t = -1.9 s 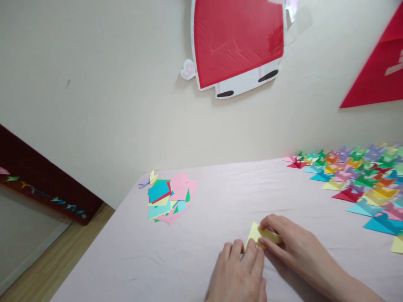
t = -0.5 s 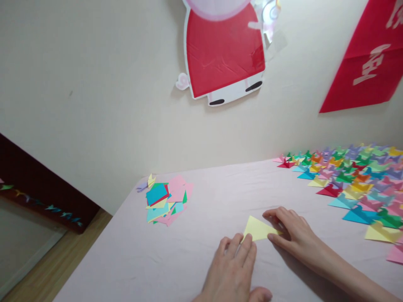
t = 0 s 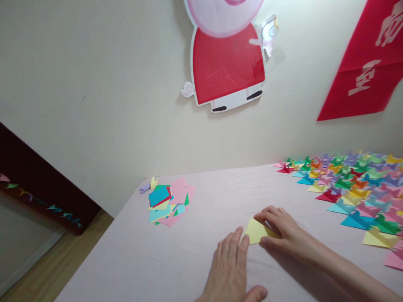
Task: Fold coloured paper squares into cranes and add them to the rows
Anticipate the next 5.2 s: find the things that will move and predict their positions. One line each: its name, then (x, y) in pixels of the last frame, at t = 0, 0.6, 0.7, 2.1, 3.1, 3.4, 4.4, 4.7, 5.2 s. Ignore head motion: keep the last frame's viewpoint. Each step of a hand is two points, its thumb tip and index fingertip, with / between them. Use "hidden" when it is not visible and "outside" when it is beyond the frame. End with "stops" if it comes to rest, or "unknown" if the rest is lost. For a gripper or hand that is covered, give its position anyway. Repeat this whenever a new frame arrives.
pale yellow paper square: (258, 232) (260, 245) (260, 245) (255, 233) (254, 231) (256, 232) (256, 233) (254, 234) (254, 242)
left hand: (259, 293)/(248, 239) (264, 295)/(255, 247) (266, 296)/(255, 248) (264, 279)/(258, 241) (267, 271)/(257, 240) (267, 273)/(258, 242) (266, 276)/(256, 250) (247, 279)/(239, 255) (245, 277)/(243, 224)
right hand: (266, 236)/(258, 225) (268, 237)/(268, 248) (271, 242)/(270, 251) (259, 226)/(261, 234) (261, 235)/(258, 231) (270, 237)/(262, 231) (267, 238)/(260, 229) (269, 237)/(260, 229) (265, 240)/(258, 235)

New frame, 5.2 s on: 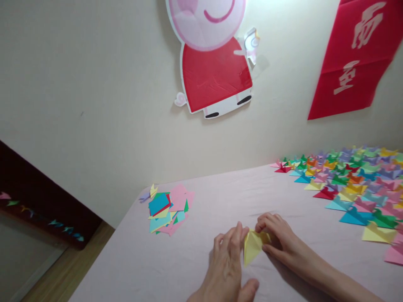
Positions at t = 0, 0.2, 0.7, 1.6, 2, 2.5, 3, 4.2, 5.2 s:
pale yellow paper square: (253, 245) (254, 247) (251, 245) (250, 245) (250, 245) (250, 245) (252, 244) (251, 245) (258, 232)
left hand: (247, 281)/(241, 227) (261, 292)/(250, 236) (267, 298)/(243, 245) (252, 274)/(254, 260) (249, 274)/(253, 257) (254, 277)/(253, 257) outside/(254, 257) (232, 264)/(238, 242) (246, 231)/(254, 218)
right hand: (264, 242)/(257, 238) (270, 243)/(263, 252) (254, 238)/(258, 243) (253, 239)/(249, 236) (252, 237)/(249, 238) (253, 239)/(249, 239) (262, 250)/(249, 239) (267, 246)/(255, 235) (275, 244)/(256, 218)

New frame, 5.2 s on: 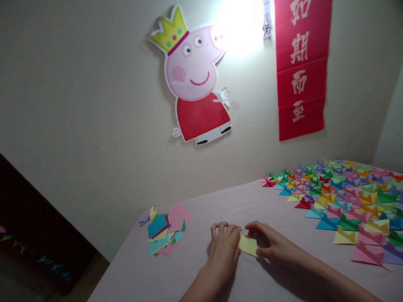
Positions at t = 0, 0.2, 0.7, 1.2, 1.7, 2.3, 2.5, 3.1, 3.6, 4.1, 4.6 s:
pale yellow paper square: (247, 245) (249, 249) (243, 260) (237, 261) (242, 267) (245, 266) (247, 267) (246, 266) (244, 259) stops
left hand: (237, 245)/(244, 231) (240, 241)/(246, 237) (225, 258)/(239, 239) (222, 269)/(230, 266) (238, 287)/(230, 254) (253, 296)/(254, 281) (253, 298)/(254, 284) (250, 295)/(250, 284) (250, 285)/(250, 274) (251, 288)/(249, 273) (253, 295)/(246, 283)
right hand: (262, 254)/(245, 231) (262, 254)/(244, 229) (251, 260)/(234, 242) (251, 267)/(234, 264) (245, 254)/(248, 260) (241, 251)/(243, 258) (242, 253)/(244, 258) (245, 253)/(244, 257) (244, 260)/(240, 260) (246, 263)/(241, 260) (259, 264)/(242, 255)

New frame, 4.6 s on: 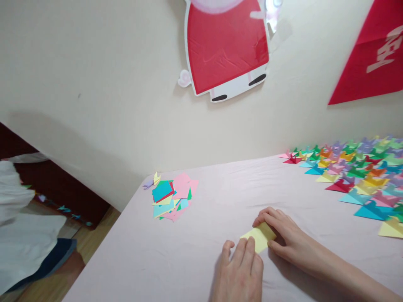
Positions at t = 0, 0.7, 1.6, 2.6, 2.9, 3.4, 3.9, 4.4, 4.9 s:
pale yellow paper square: (259, 237) (258, 240) (258, 217) (242, 209) (243, 209) (246, 212) (242, 214) stops
left hand: (266, 272)/(257, 257) (257, 260)/(243, 228) (256, 226)/(250, 223) (237, 203)/(225, 194) (246, 213)/(229, 192) (253, 219)/(235, 194) (245, 215)/(245, 212) (245, 211)/(243, 212) (244, 211)/(242, 213)
right hand: (276, 243)/(256, 231) (281, 244)/(257, 225) (265, 208)/(268, 218) (254, 210)/(249, 207) (256, 209)/(251, 206) (257, 209)/(251, 211) (252, 211)/(250, 216) (250, 210)/(253, 217) (250, 211)/(253, 219)

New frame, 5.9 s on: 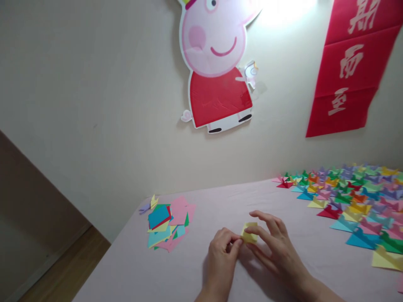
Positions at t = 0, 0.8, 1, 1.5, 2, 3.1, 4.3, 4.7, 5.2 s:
pale yellow paper square: (249, 233) (249, 245) (248, 246) (245, 251) (240, 240) (238, 239) (252, 239) (256, 246) (257, 244)
left hand: (241, 239)/(244, 246) (243, 238)/(244, 244) (241, 238)/(242, 245) (242, 237)/(242, 245) (234, 228)/(235, 237) (240, 230)/(239, 238) (251, 248)/(250, 258) (264, 286)/(259, 257) (267, 284)/(257, 248)
right hand: (253, 238)/(246, 232) (246, 237)/(253, 247) (246, 240)/(246, 240) (243, 240)/(247, 250) (243, 243)/(247, 241) (243, 237)/(247, 239) (250, 229)/(252, 235) (252, 236)/(252, 239) (256, 231)/(254, 234)

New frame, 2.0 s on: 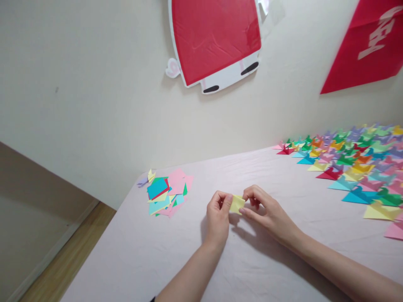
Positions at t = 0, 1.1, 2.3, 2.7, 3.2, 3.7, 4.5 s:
pale yellow paper square: (237, 205) (235, 204) (250, 202) (252, 208) stops
left hand: (232, 194)/(232, 202) (237, 195)/(236, 203) (248, 210)/(246, 219) (258, 240)/(255, 217) (261, 239)/(253, 210) (266, 247)/(255, 215) (261, 247)/(254, 216)
right hand: (241, 207)/(244, 205) (241, 201)/(244, 203) (248, 194)/(250, 199) (248, 200)/(249, 202) (252, 195)/(251, 198) (254, 195)/(252, 197) (261, 209)/(258, 215)

